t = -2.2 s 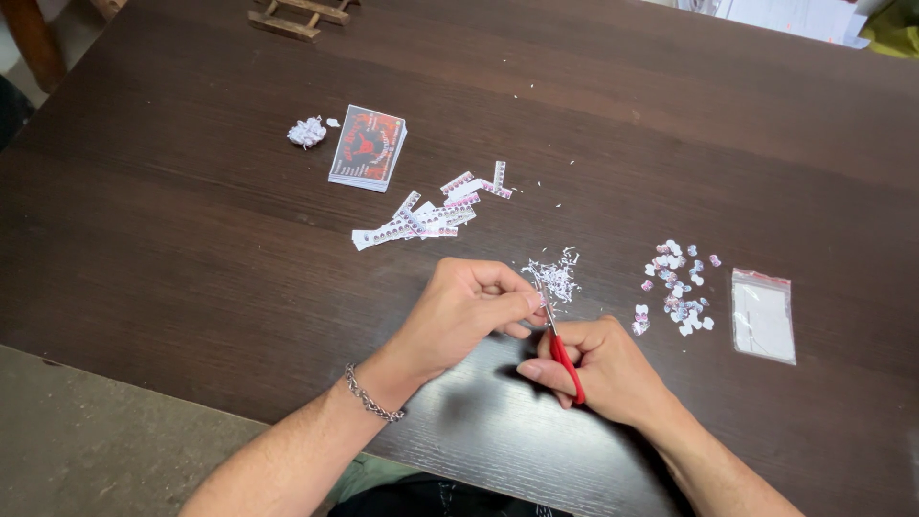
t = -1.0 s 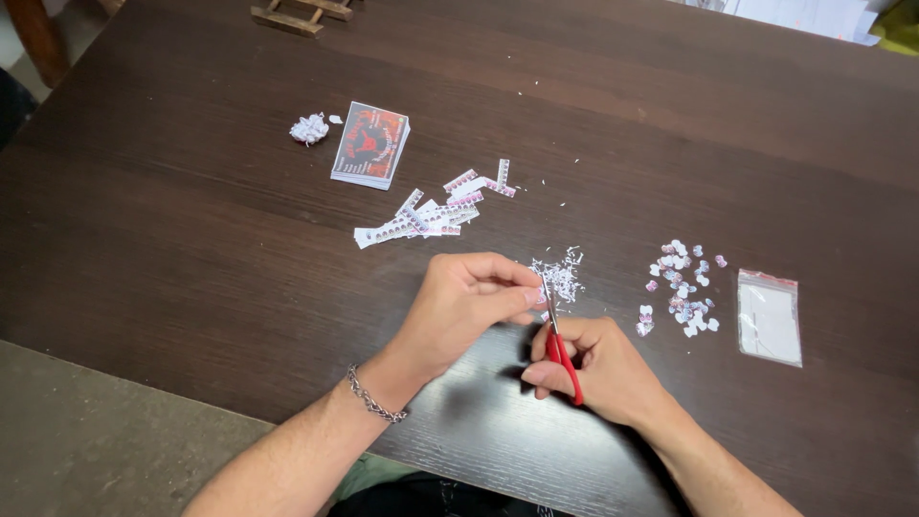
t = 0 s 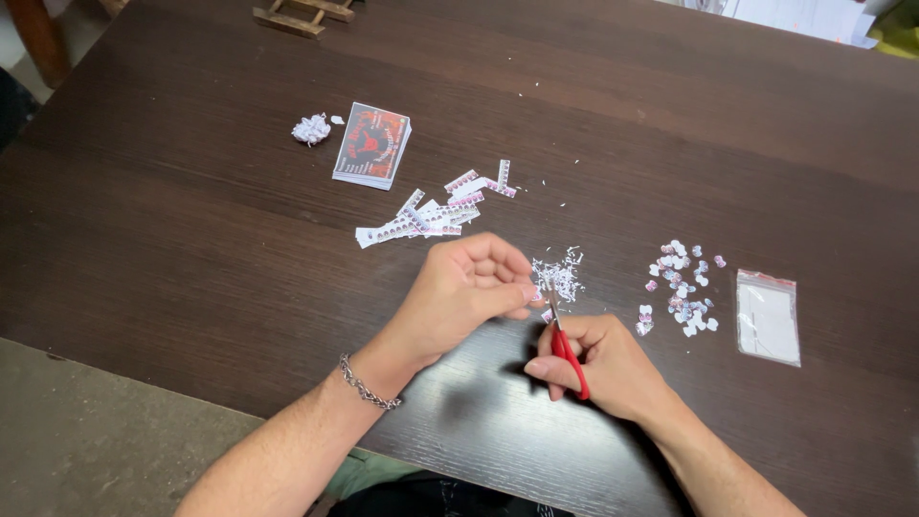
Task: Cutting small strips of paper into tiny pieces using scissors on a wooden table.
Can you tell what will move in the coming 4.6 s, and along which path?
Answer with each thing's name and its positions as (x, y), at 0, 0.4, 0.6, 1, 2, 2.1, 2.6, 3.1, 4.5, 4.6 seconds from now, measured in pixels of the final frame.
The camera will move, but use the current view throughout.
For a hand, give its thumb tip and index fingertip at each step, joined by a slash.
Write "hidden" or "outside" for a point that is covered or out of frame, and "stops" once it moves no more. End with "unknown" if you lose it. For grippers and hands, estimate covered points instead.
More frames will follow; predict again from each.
red-handled scissors: (559, 337) (563, 335) (560, 336) (557, 337) (567, 324) (578, 324) (552, 382) (565, 387) (648, 283) (712, 257)
small pink printed paper piece: (537, 293) (530, 289) (540, 299) (542, 302) (541, 302) (534, 289) (549, 262) (654, 297) stops
small pink printed paper piece: (547, 314) (547, 314) (547, 314) (547, 314) (547, 314) (547, 314) (547, 314) (547, 314) (590, 302) (636, 265)
left hand: (528, 295)/(528, 271) (529, 286)/(541, 276) (534, 295)/(540, 260) (537, 299)/(539, 261) (537, 296)/(537, 264) (534, 285)/(539, 264) (557, 254)/(557, 261) (623, 256)/(631, 255) (596, 308)/(615, 263) (590, 321)/(610, 293)
right hand: (525, 365)/(541, 370) (536, 378)/(539, 370) (531, 378)/(534, 370) (525, 375)/(532, 371) (532, 352)/(539, 356) (535, 361)/(539, 349) (550, 444)/(549, 423) (571, 447)/(557, 426) (597, 312)/(604, 281) (648, 267)/(664, 249)

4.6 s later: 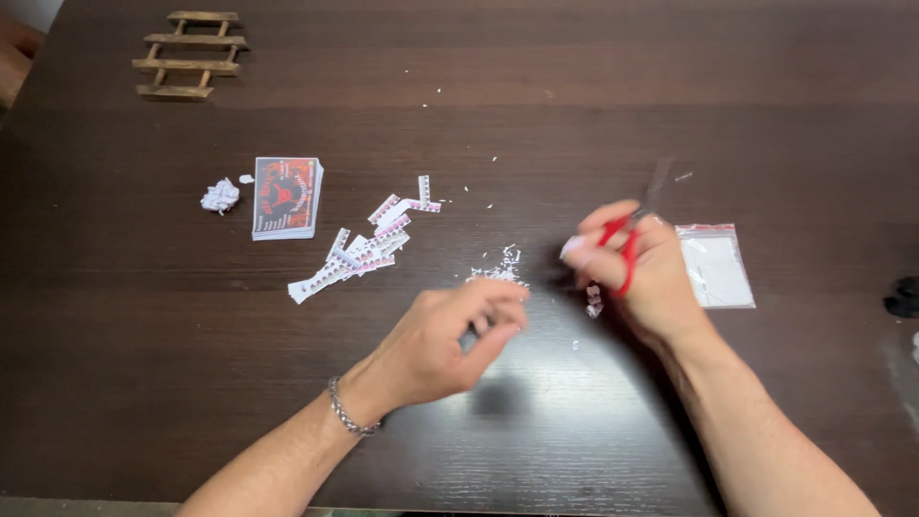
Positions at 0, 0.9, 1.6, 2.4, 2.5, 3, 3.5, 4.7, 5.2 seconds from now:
red-handled scissors: (629, 227) (702, 193) (683, 199) (573, 263) (564, 267) (520, 353) (514, 323) stops
small pink printed paper piece: (573, 246) (626, 191) (604, 204) (507, 279) (484, 253) (440, 228) (507, 276) stops
left hand: (513, 330)/(525, 297) (521, 337)/(507, 235) (553, 307)/(531, 213) (496, 277)/(505, 277) (476, 256)/(482, 260) (417, 231)/(427, 234) (489, 277)/(495, 289) (493, 291)/(495, 301) (487, 288)/(495, 295)
right hand: (571, 253)/(584, 229) (636, 197)/(656, 182) (614, 211)/(635, 194) (526, 288)/(533, 259) (521, 300)/(522, 290) (531, 397)/(511, 401) (479, 351)/(494, 348) (480, 345)/(508, 358) (479, 349)/(512, 359)

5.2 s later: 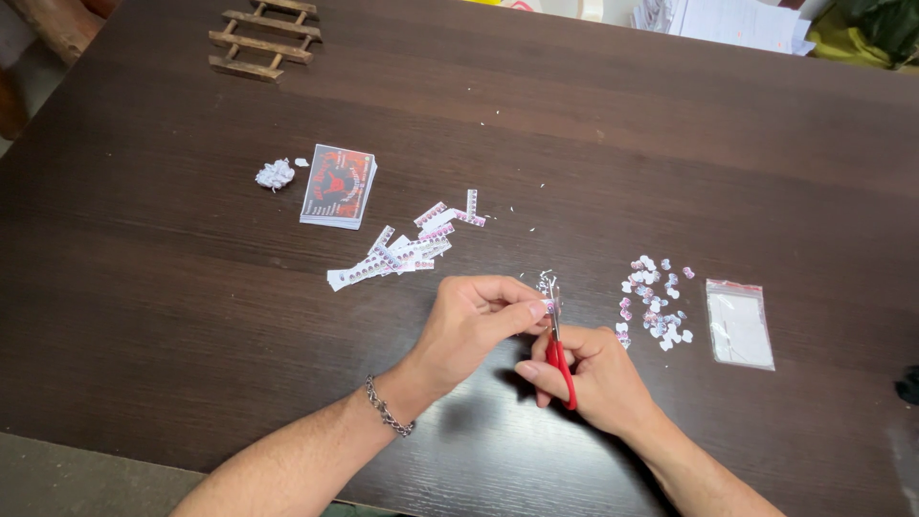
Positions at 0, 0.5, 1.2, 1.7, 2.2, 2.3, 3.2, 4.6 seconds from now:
small pink printed paper piece: (549, 304) (545, 306) (536, 307) (528, 296) (533, 311) (533, 312) (535, 312) (528, 303)
left hand: (542, 308)/(547, 316) (538, 306)/(545, 310) (532, 302)/(536, 308) (522, 298)/(524, 284) (533, 308)/(527, 285) (533, 308)/(525, 284) (532, 307)/(524, 284) (528, 299)/(521, 275)
right hand: (518, 366)/(549, 382) (515, 367)/(545, 387) (516, 377)/(560, 394) (533, 383)/(542, 382) (516, 382)/(536, 389) (516, 378)/(535, 388) (514, 371)/(546, 389) (514, 375)/(530, 380)

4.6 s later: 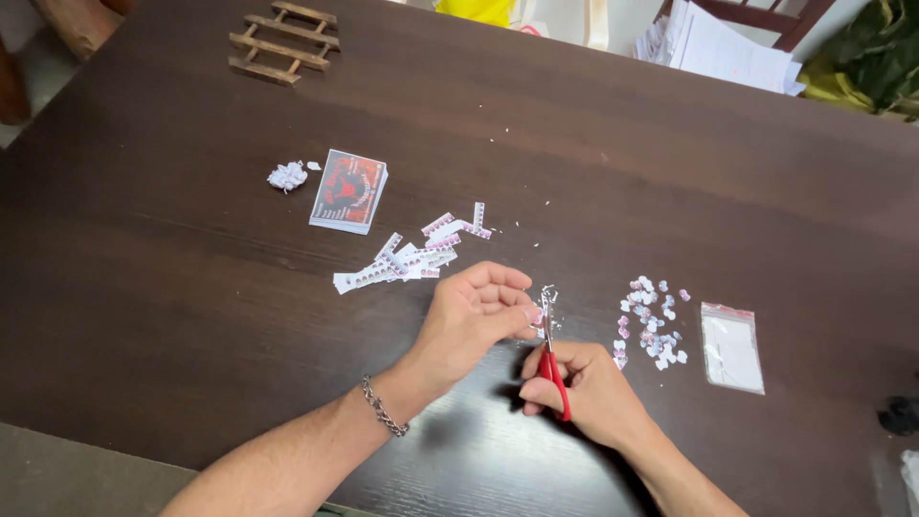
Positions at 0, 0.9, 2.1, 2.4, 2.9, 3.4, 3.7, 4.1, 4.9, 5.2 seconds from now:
red-handled scissors: (549, 358) (553, 352) (550, 357) (550, 358) (560, 354) (549, 357) (552, 354) (556, 353) (576, 350) (567, 350)
left hand: (537, 312)/(530, 288) (543, 325)/(542, 328) (534, 313)/(539, 320) (533, 311)/(535, 318) (533, 308)/(532, 317) (537, 306)/(537, 312) (542, 317)/(543, 330) (542, 317)/(546, 328) (526, 299)/(533, 291) (532, 308)/(538, 284)
right hand: (518, 387)/(533, 392) (526, 376)/(547, 399) (514, 382)/(556, 405) (515, 383)/(559, 406) (532, 381)/(546, 391) (516, 383)/(532, 394) (528, 383)/(537, 393) (526, 378)/(537, 393) (552, 371)/(555, 395) (547, 379)/(529, 383)

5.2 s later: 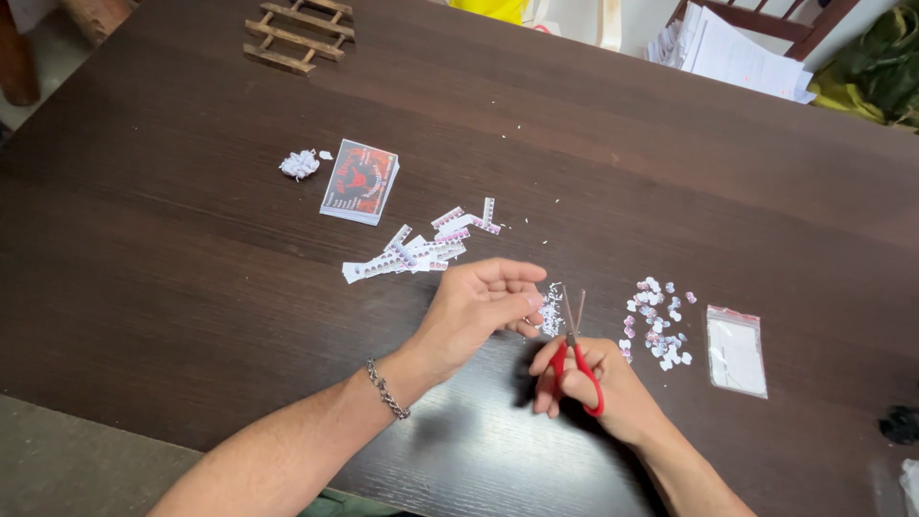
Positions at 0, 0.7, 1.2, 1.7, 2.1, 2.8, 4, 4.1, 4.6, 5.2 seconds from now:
red-handled scissors: (573, 346) (554, 362) (555, 363) (556, 363) (556, 360) (558, 355) (557, 356) (557, 355) (572, 350) (559, 411)
small pink printed paper piece: (540, 300) (542, 319) (541, 320) (543, 320) (544, 319) (551, 319) (544, 312) (544, 311) (536, 299) (586, 313)
left hand: (540, 303)/(546, 279) (540, 319)/(527, 285) (541, 320)/(528, 284) (542, 323)/(528, 284) (542, 319)/(530, 285) (549, 322)/(533, 295) (544, 314)/(534, 300) (543, 314)/(534, 300) (538, 299)/(539, 284) (581, 305)/(592, 294)
right hand: (552, 374)/(533, 377) (519, 391)/(527, 388) (523, 391)/(528, 388) (519, 390)/(551, 406) (520, 384)/(557, 401) (524, 376)/(552, 400) (521, 384)/(543, 395) (522, 382)/(543, 395) (533, 377)/(551, 392) (565, 481)/(536, 446)

